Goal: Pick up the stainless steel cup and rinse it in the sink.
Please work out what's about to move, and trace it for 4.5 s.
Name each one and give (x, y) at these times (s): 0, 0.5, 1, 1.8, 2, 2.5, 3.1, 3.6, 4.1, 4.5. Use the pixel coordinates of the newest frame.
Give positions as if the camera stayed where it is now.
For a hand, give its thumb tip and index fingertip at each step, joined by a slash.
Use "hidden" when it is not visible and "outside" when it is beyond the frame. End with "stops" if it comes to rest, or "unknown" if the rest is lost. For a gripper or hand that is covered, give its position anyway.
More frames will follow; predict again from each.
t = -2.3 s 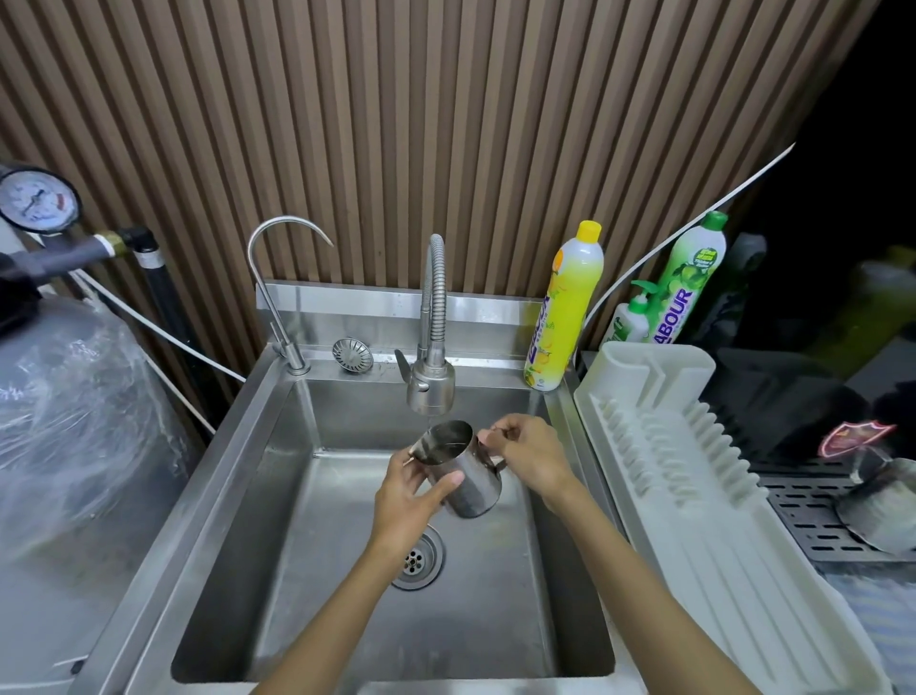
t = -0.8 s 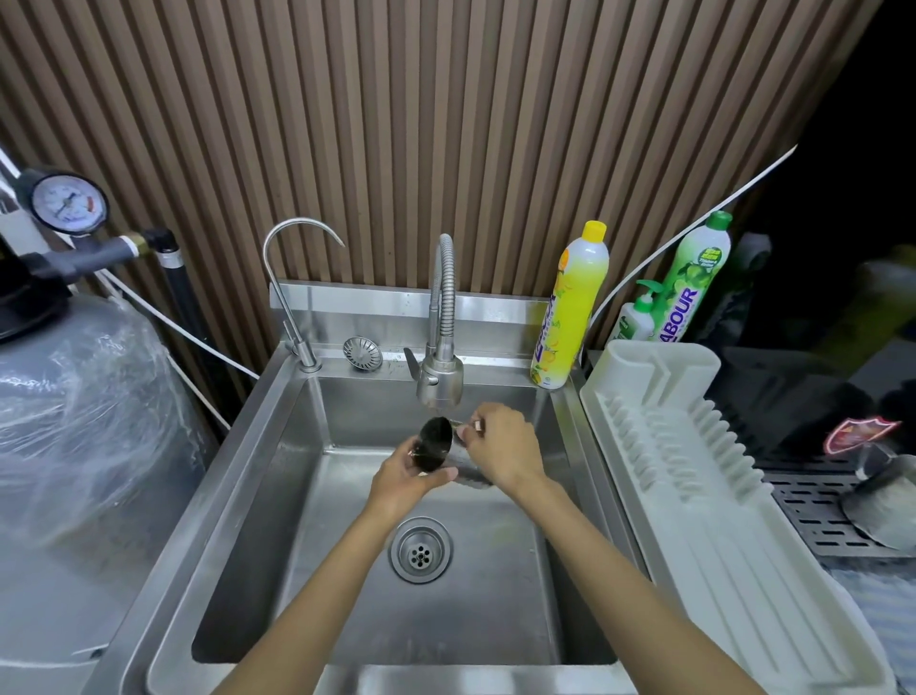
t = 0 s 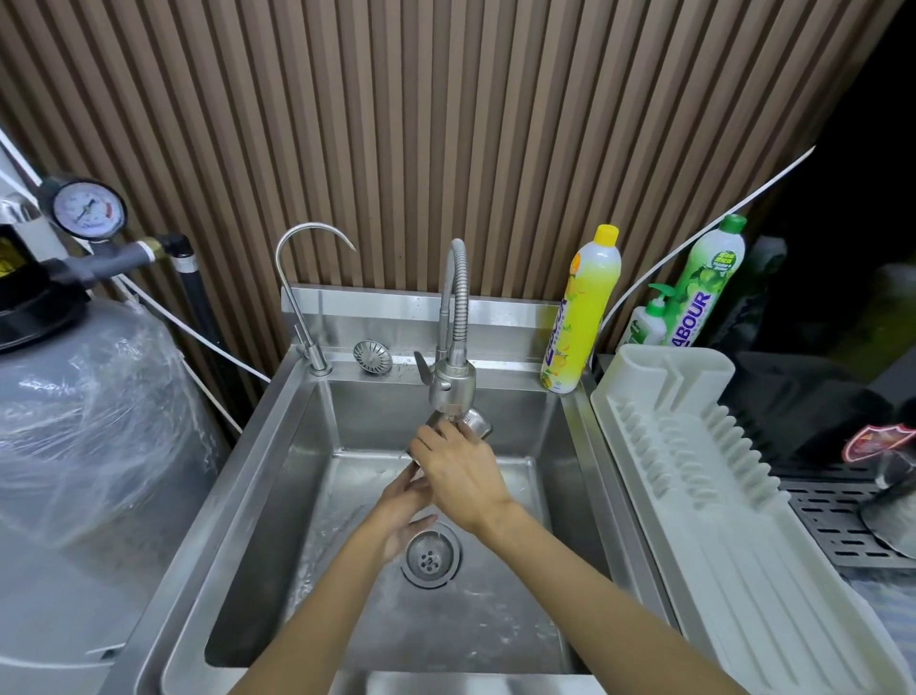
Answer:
stainless steel cup: (461, 430) (445, 438) (458, 438) (478, 486) (485, 455) (454, 424) (440, 478) (469, 423) (436, 421) (454, 468)
left hand: (442, 489)/(441, 466) (434, 488)/(415, 448) (460, 459)/(443, 402) (467, 480)/(451, 469) (475, 477)/(456, 442) (449, 440)/(420, 382) (457, 451)/(427, 425) (492, 451)/(454, 410) (467, 439)/(421, 372) (475, 456)/(432, 433)
right hand: (434, 477)/(422, 472) (462, 434)/(465, 438) (495, 443)/(498, 451) (490, 431)/(497, 451) (502, 424)/(506, 435) (485, 429)/(480, 427) (482, 456)/(477, 462) (509, 417)/(505, 420) (471, 430)/(465, 432) (489, 439)/(487, 450)

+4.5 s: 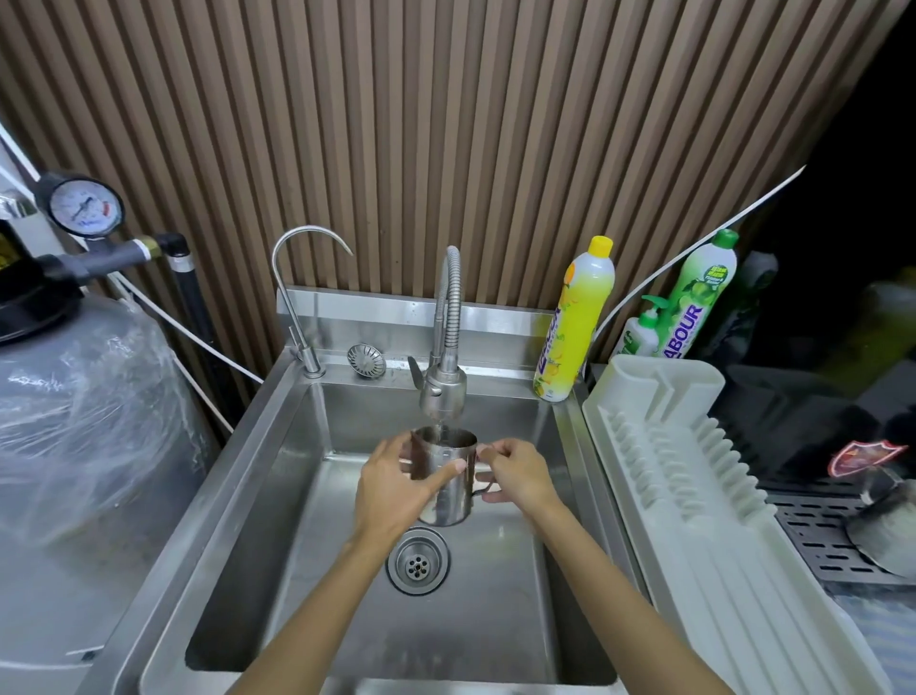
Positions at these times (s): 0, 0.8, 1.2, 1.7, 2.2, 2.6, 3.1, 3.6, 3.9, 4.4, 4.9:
stainless steel cup: (444, 474) (430, 423) (431, 467) (466, 437) (428, 438) (447, 471) (455, 421) (439, 440) (452, 472) (448, 429) (430, 453)
left hand: (465, 462)/(423, 439) (438, 447)/(407, 384) (457, 454)/(419, 422) (476, 463)/(452, 433) (447, 455)/(409, 399) (459, 455)/(435, 434) (470, 446)/(432, 402) (453, 455)/(426, 398) (461, 458)/(425, 431) (464, 453)/(423, 419) (463, 447)/(420, 410)
right hand: (480, 445)/(478, 457) (460, 436)/(456, 429) (475, 453)/(464, 455) (503, 419)/(497, 421) (462, 451)/(452, 452) (487, 436)/(484, 450) (498, 420)/(494, 416) (471, 454)/(459, 449) (494, 441)/(481, 445) (491, 419)/(478, 417) (472, 453)/(457, 453)

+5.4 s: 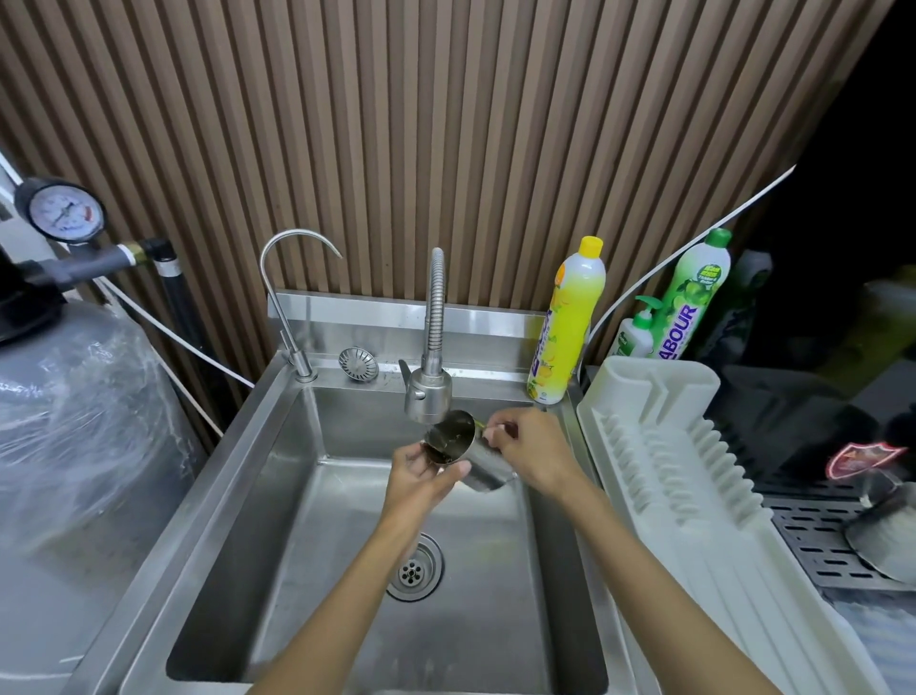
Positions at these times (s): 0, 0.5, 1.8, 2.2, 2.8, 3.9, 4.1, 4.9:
stainless steel cup: (467, 451) (432, 431) (421, 431) (412, 442) (449, 443) (419, 479) (440, 473) (413, 473)
left hand: (466, 471)/(436, 449) (439, 455)/(406, 397) (444, 458)/(403, 406) (445, 459)/(408, 405) (455, 464)/(415, 438) (445, 471)/(396, 444) (445, 478)/(407, 454) (383, 516)/(397, 499)
right hand: (492, 426)/(484, 443) (461, 443)/(455, 433) (462, 439)/(450, 431) (448, 460)/(438, 462) (476, 417)/(470, 431) (450, 458)/(447, 459) (459, 449)/(460, 451) (449, 534)/(432, 512)

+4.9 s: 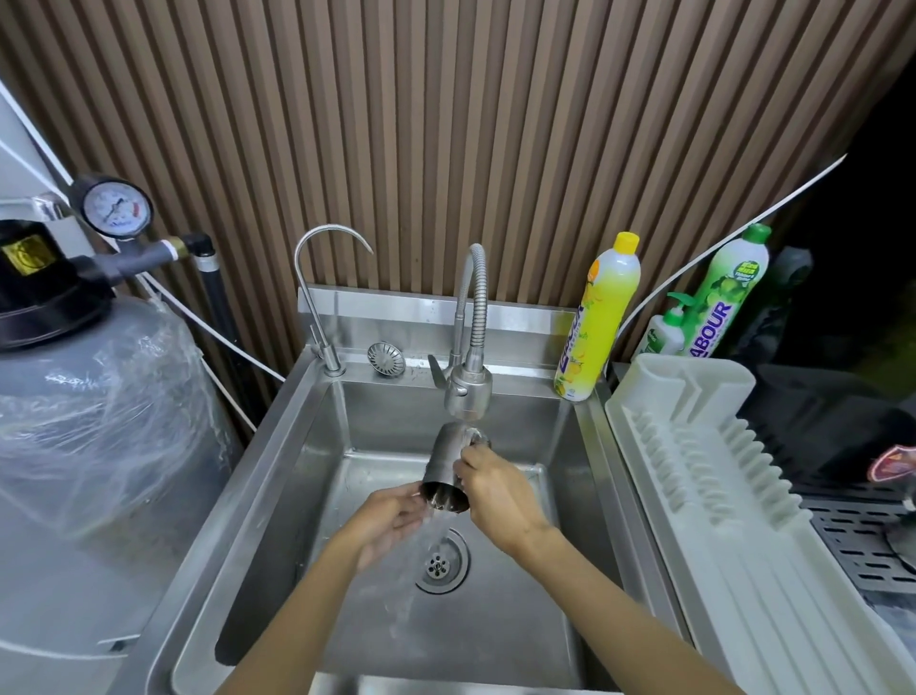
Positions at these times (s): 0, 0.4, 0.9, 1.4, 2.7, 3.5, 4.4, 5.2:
stainless steel cup: (451, 467) (452, 462) (452, 468) (436, 472) (445, 437) (484, 437) (472, 470) (459, 430)
left hand: (419, 509)/(431, 493) (435, 459)/(448, 480) (473, 477)/(435, 455) (447, 443)/(440, 469) (456, 454)/(428, 397) (486, 463)/(458, 429) (470, 448)/(454, 441) (466, 451)/(443, 390)
right hand: (486, 528)/(470, 506) (490, 493)/(471, 487) (481, 485)/(483, 434) (462, 484)/(469, 475) (476, 450)/(470, 456) (511, 418)/(513, 426) (503, 423)/(511, 450) (495, 446)/(487, 449)

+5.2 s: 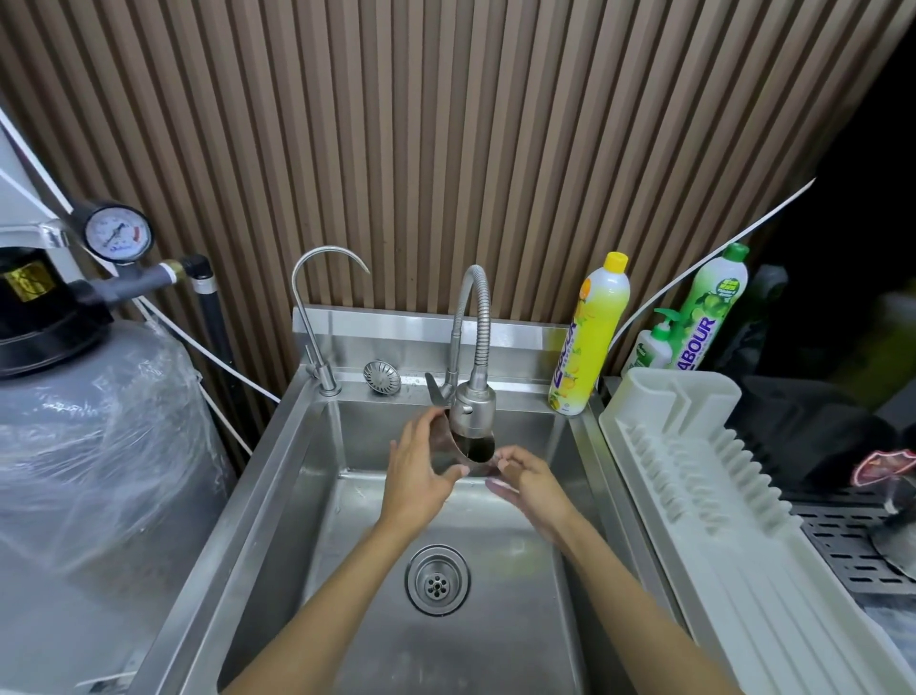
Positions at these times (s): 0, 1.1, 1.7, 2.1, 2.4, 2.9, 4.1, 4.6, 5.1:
stainless steel cup: (461, 449) (470, 446) (466, 487) (495, 459) (465, 443) (466, 490) (451, 478) (493, 453) (445, 451)
left hand: (469, 469)/(445, 409) (490, 475)/(450, 432) (483, 465)/(442, 450) (498, 485)/(481, 460) (477, 467)/(448, 406) (488, 467)/(446, 445) (474, 462)/(442, 432) (492, 472)/(476, 453) (465, 450)/(432, 406)
right hand: (497, 463)/(488, 466) (508, 434)/(500, 434) (502, 456)/(490, 462) (521, 424)/(511, 428) (498, 428)/(493, 429) (496, 461)/(484, 468) (486, 458)/(471, 466) (510, 414)/(507, 421) (486, 423)/(477, 423)

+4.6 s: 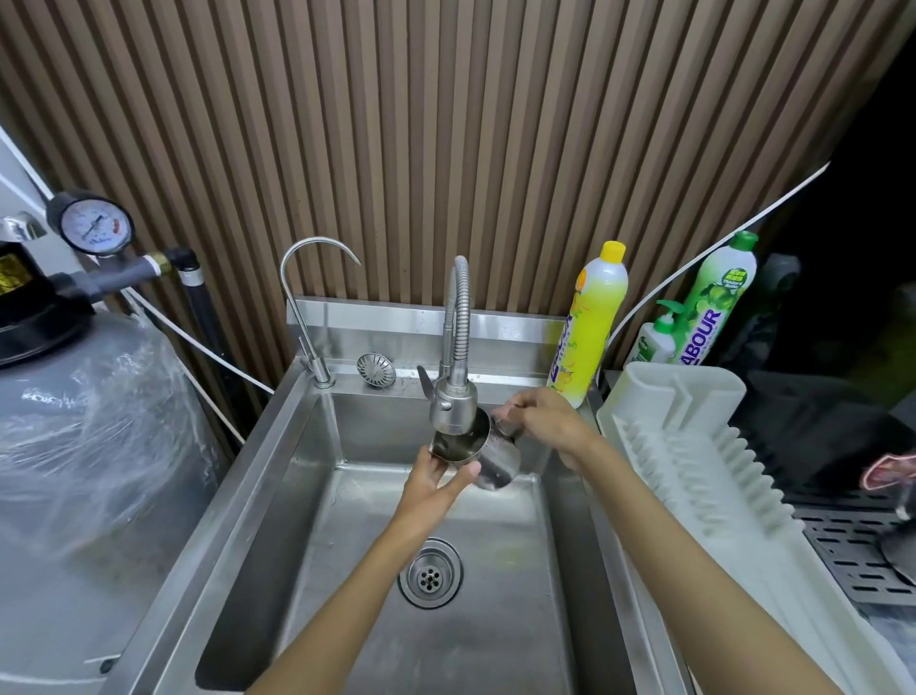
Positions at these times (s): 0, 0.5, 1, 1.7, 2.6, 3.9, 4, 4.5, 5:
stainless steel cup: (478, 450) (427, 447) (456, 499) (454, 448) (445, 488) (430, 468) (437, 481) (477, 464) (439, 440)
left hand: (476, 469)/(461, 449) (444, 447)/(415, 402) (453, 454)/(442, 481) (469, 469)/(436, 424) (444, 460)/(439, 450) (440, 452)/(405, 400) (438, 461)/(408, 424) (468, 484)/(458, 450) (449, 454)/(422, 392)
right hand: (496, 410)/(493, 417) (471, 419)/(462, 419) (490, 457)/(489, 473) (495, 418)/(488, 425) (482, 456)/(484, 468) (476, 446)/(465, 449) (479, 445)/(475, 451) (504, 437)/(507, 442) (480, 439)/(485, 433)

